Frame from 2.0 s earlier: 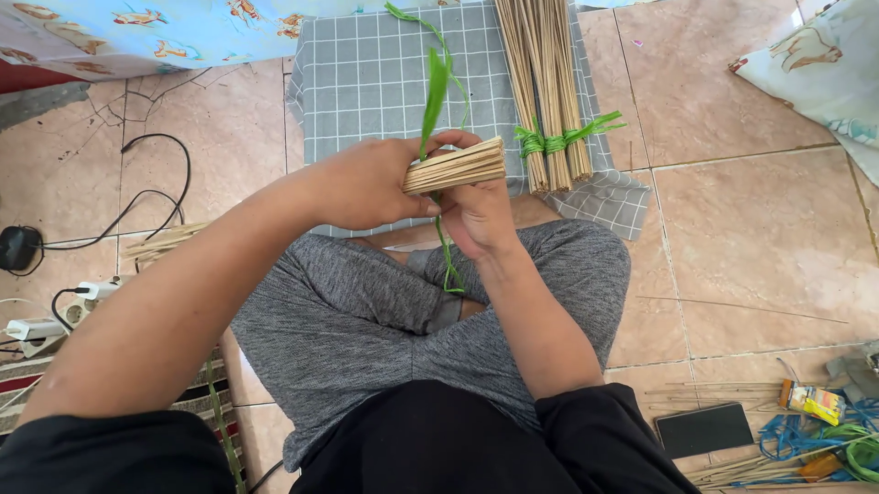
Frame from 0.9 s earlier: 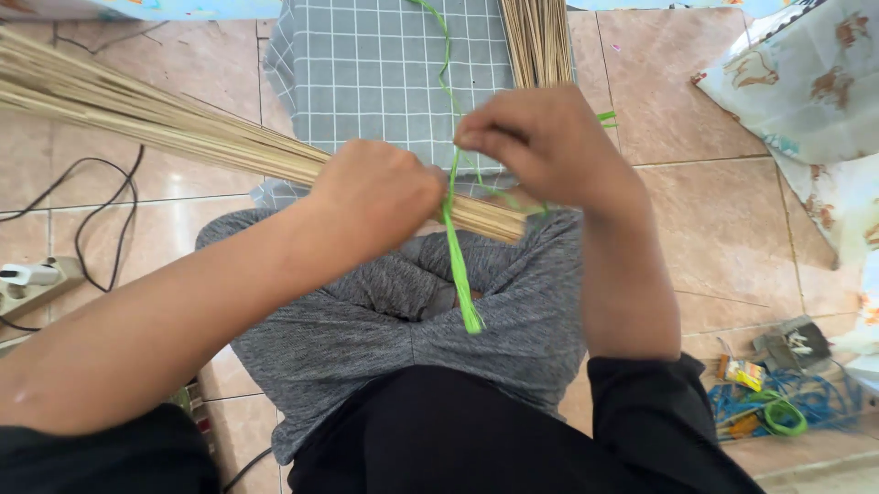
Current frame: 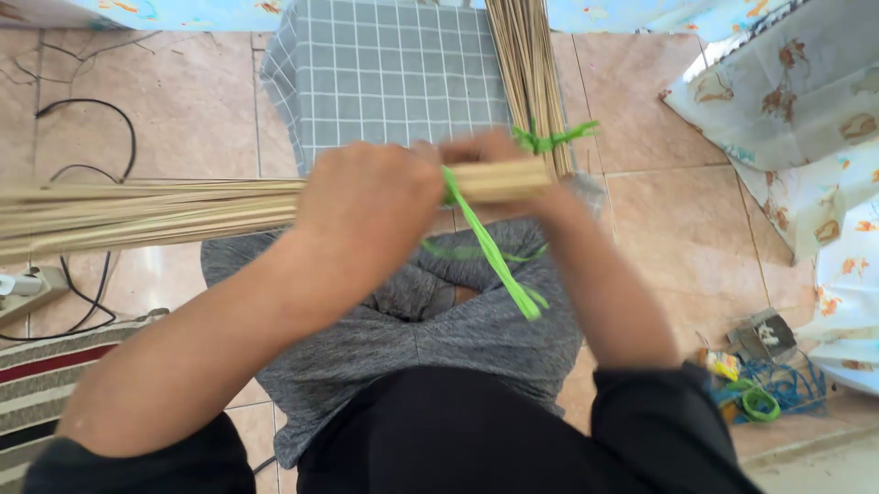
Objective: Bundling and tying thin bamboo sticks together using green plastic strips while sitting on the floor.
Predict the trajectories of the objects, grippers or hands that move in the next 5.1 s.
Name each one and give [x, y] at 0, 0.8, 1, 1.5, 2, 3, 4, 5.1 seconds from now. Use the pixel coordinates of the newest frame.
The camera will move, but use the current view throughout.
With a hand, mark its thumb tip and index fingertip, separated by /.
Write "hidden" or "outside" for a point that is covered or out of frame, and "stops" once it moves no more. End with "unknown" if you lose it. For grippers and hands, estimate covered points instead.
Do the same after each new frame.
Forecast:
bundle of thin bamboo sticks: [247, 206] [227, 236] [254, 205] [227, 214] [233, 188] [230, 225] [387, 301] [393, 257]
green plastic strip: [450, 189] [437, 233] [477, 242] [425, 201] [426, 171] [416, 177] [440, 189] [433, 160]
left hand: [417, 182]/[399, 178] [399, 209]/[398, 215] [434, 213]/[434, 219] [383, 187]/[383, 190] [388, 172]/[388, 175] [389, 200]/[375, 199] [460, 184]/[442, 183] [426, 145]/[431, 134]
right hand: [444, 164]/[433, 170] [471, 338]/[453, 326] [530, 181]/[525, 172] [498, 274]/[477, 265] [460, 276]/[456, 272] [465, 265]/[449, 256] [472, 191]/[470, 207] [468, 124]/[443, 126]

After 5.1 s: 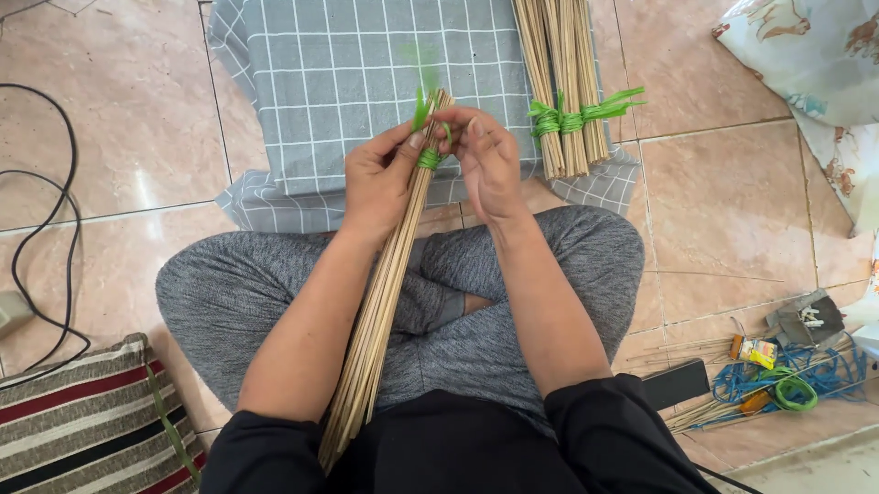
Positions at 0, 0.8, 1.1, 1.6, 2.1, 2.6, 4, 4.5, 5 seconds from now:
bundle of thin bamboo sticks: [389, 274] [388, 279] [394, 279] [392, 280] [398, 286] [394, 286] [387, 273] [441, 264] [562, 99]
green plastic strip: [429, 156] [425, 158] [433, 158] [431, 169] [438, 167] [432, 170] [420, 164] [609, 132] [600, 225]
left hand: [419, 137]/[425, 123] [438, 143]/[430, 115] [446, 145]/[443, 130] [439, 143]/[435, 142] [448, 164]/[450, 168] [432, 153]/[446, 182] [368, 120]/[388, 142] [327, 189]/[306, 119] [306, 143]/[307, 139]
right hand: [472, 115]/[439, 112] [430, 142]/[429, 135] [448, 114]/[442, 132] [444, 117]/[434, 125] [468, 100]/[448, 85] [458, 123]/[447, 102] [477, 166]/[449, 151] [589, 168]/[586, 148] [566, 213]/[591, 177]

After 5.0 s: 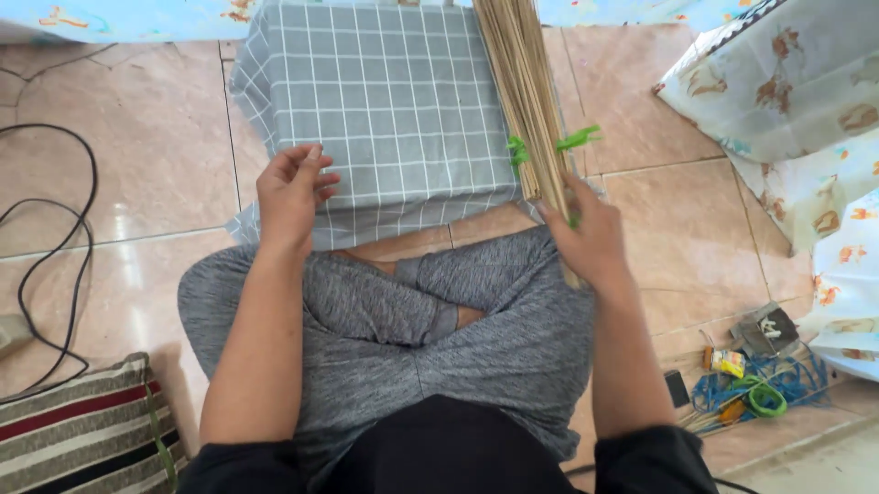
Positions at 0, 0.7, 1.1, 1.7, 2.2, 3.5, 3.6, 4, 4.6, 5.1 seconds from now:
bundle of thin bamboo sticks: [532, 110] [482, 73] [503, 78] [491, 79] [321, 99] [421, 176] [414, 173] [384, 165] [350, 129] [310, 121]
green plastic strip: [573, 217] [492, 147] [513, 135] [496, 141] [386, 219] hidden hidden hidden hidden hidden
green plastic strip: [577, 139] [577, 139] [577, 139] [577, 139] [577, 139] hidden hidden [564, 151] [555, 154] [555, 155]
bundle of thin bamboo sticks: [515, 85] [515, 85] [515, 85] [515, 85] [515, 85] [515, 69] [522, 70] [532, 78] [523, 85] [522, 80]
left hand: [314, 150]/[314, 149] [329, 155]/[330, 155] [346, 136]/[389, 141] [391, 162]/[397, 147] [373, 174]/[357, 160] [328, 232]/[317, 196] [322, 228]/[310, 193] [314, 208]/[303, 178] [290, 175]/[270, 153] [249, 175]/[224, 155]
right hand: [544, 209]/[563, 179] [488, 155]/[482, 125] [417, 195]/[422, 138] [484, 166]/[498, 112] [443, 212]/[458, 153] [528, 165]/[563, 111] [534, 162]/[569, 109] [543, 168]/[574, 122] [534, 173]/[565, 124] [533, 174]/[565, 123]

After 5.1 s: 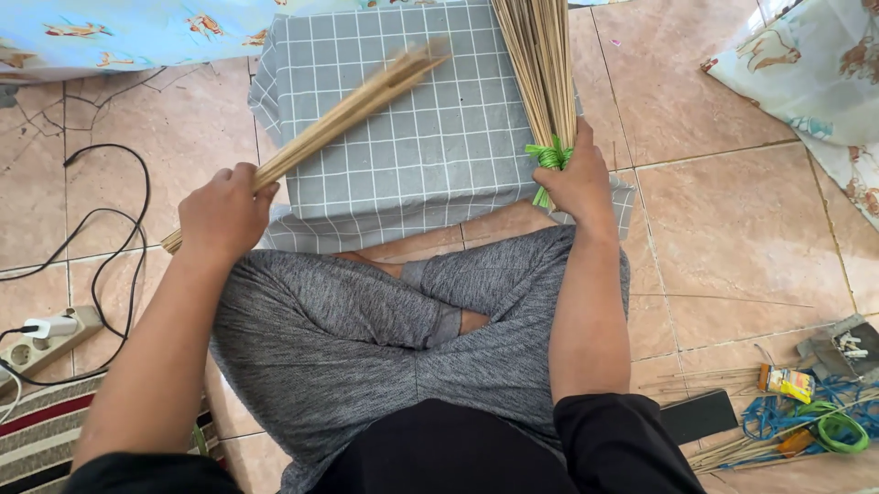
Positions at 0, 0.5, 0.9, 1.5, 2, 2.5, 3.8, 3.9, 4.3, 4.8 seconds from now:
bundle of thin bamboo sticks: [316, 140] [335, 150] [274, 128] [345, 176] [275, 150] [375, 133] [335, 126] [324, 122] [323, 118] [352, 112]
bundle of thin bamboo sticks: [563, 75] [562, 77] [562, 79] [564, 84] [559, 85] [555, 85] [562, 95] stops
green plastic strip: [564, 155] [563, 153] [562, 156] [566, 156] [561, 158] [597, 140] [582, 156] stops
bundle of thin bamboo sticks: [527, 80] [526, 81] [525, 83] [530, 88] [525, 90] [525, 95] [527, 103] stops
bundle of thin bamboo sticks: [545, 77] [544, 79] [545, 80] [547, 87] [542, 88] [541, 90] [550, 100] stops
left hand: [267, 193]/[247, 176] [286, 195]/[267, 175] [260, 188]/[234, 179] [280, 218]/[258, 204] [235, 193]/[209, 196] [331, 203]/[326, 192] [372, 135]/[378, 135] [362, 133]/[367, 137] [366, 139]/[372, 147] [383, 139]/[387, 160]
right hand: [541, 177]/[577, 120] [540, 177]/[577, 120] [539, 177]/[577, 120] [543, 177]/[578, 118] [539, 177]/[578, 117] [517, 159]/[566, 118] [400, 235]/[394, 197] [404, 231]/[401, 209] [405, 219]/[405, 217] [406, 223]/[412, 241]

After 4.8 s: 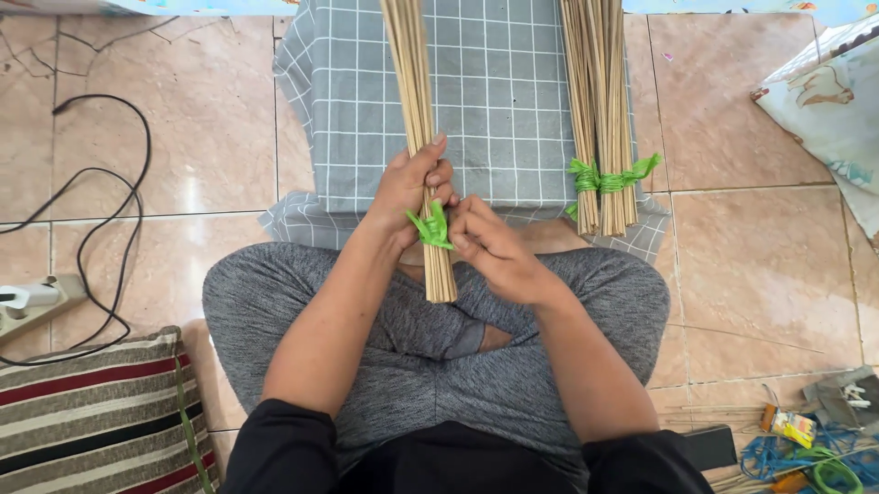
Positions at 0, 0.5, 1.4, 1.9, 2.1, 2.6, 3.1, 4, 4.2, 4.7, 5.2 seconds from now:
bundle of thin bamboo sticks: [416, 103] [388, 106] [218, 112] [397, 125] [385, 121] [389, 118] [352, 89] [383, 93] [374, 100] [372, 103] [368, 88]
green plastic strip: [434, 229] [455, 230] [530, 201] [549, 112] stops
bundle of thin bamboo sticks: [615, 103] [615, 103] [615, 103] [615, 103] [615, 103] [615, 103] [615, 103] [615, 103] [615, 103] [613, 106] [674, 137]
green plastic strip: [629, 176] [629, 176] [629, 176] [629, 176] [629, 176] [629, 176] [629, 176] [629, 176] [629, 176] [638, 217] [648, 265]
left hand: [437, 133]/[435, 155] [417, 126]/[423, 148] [314, 121]/[329, 133] [441, 179]/[443, 210] [431, 169]/[438, 205] [438, 199]/[437, 220] [359, 158]/[341, 162] [389, 138]/[342, 133] [380, 124]/[335, 120] [395, 136]/[364, 127] [397, 141]/[385, 134]
right hand: [457, 233]/[458, 252] [543, 161]/[502, 176] [497, 202]/[493, 187] [471, 218]/[483, 183] [409, 262]/[440, 194] [406, 259]/[449, 179] [460, 240]/[510, 168] [566, 179]/[585, 151] [629, 162]/[646, 152] [612, 176]/[629, 174] [670, 245]/[678, 238]

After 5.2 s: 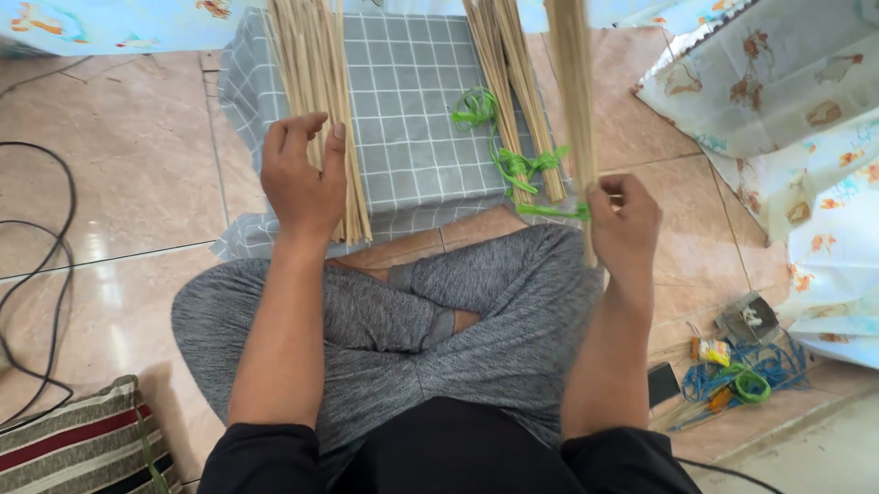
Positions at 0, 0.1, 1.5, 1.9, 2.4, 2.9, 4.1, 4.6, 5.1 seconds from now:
bundle of thin bamboo sticks: [577, 103] [527, 118] [296, 102] [300, 112] [313, 119] [309, 118] [149, 151] [251, 127] [252, 121]
green plastic strip: [577, 211] [552, 236] [378, 205] [377, 203] [378, 208] [371, 200] [365, 146] [401, 200] [394, 200]
left hand: [341, 123]/[327, 118] [371, 138]/[362, 129] [352, 132]/[354, 94] [350, 128]/[348, 95] [360, 131]/[352, 99] [354, 129]/[358, 97] [283, 114]/[301, 139] [327, 127]/[339, 172] [334, 121]/[346, 154]
right hand: [590, 189]/[595, 184] [560, 206]/[553, 196] [396, 191]/[393, 197] [401, 198]/[398, 202] [389, 202]/[389, 199] [392, 211]/[389, 204] [436, 219]/[444, 234] [455, 119]/[398, 143] [394, 198]/[383, 150]

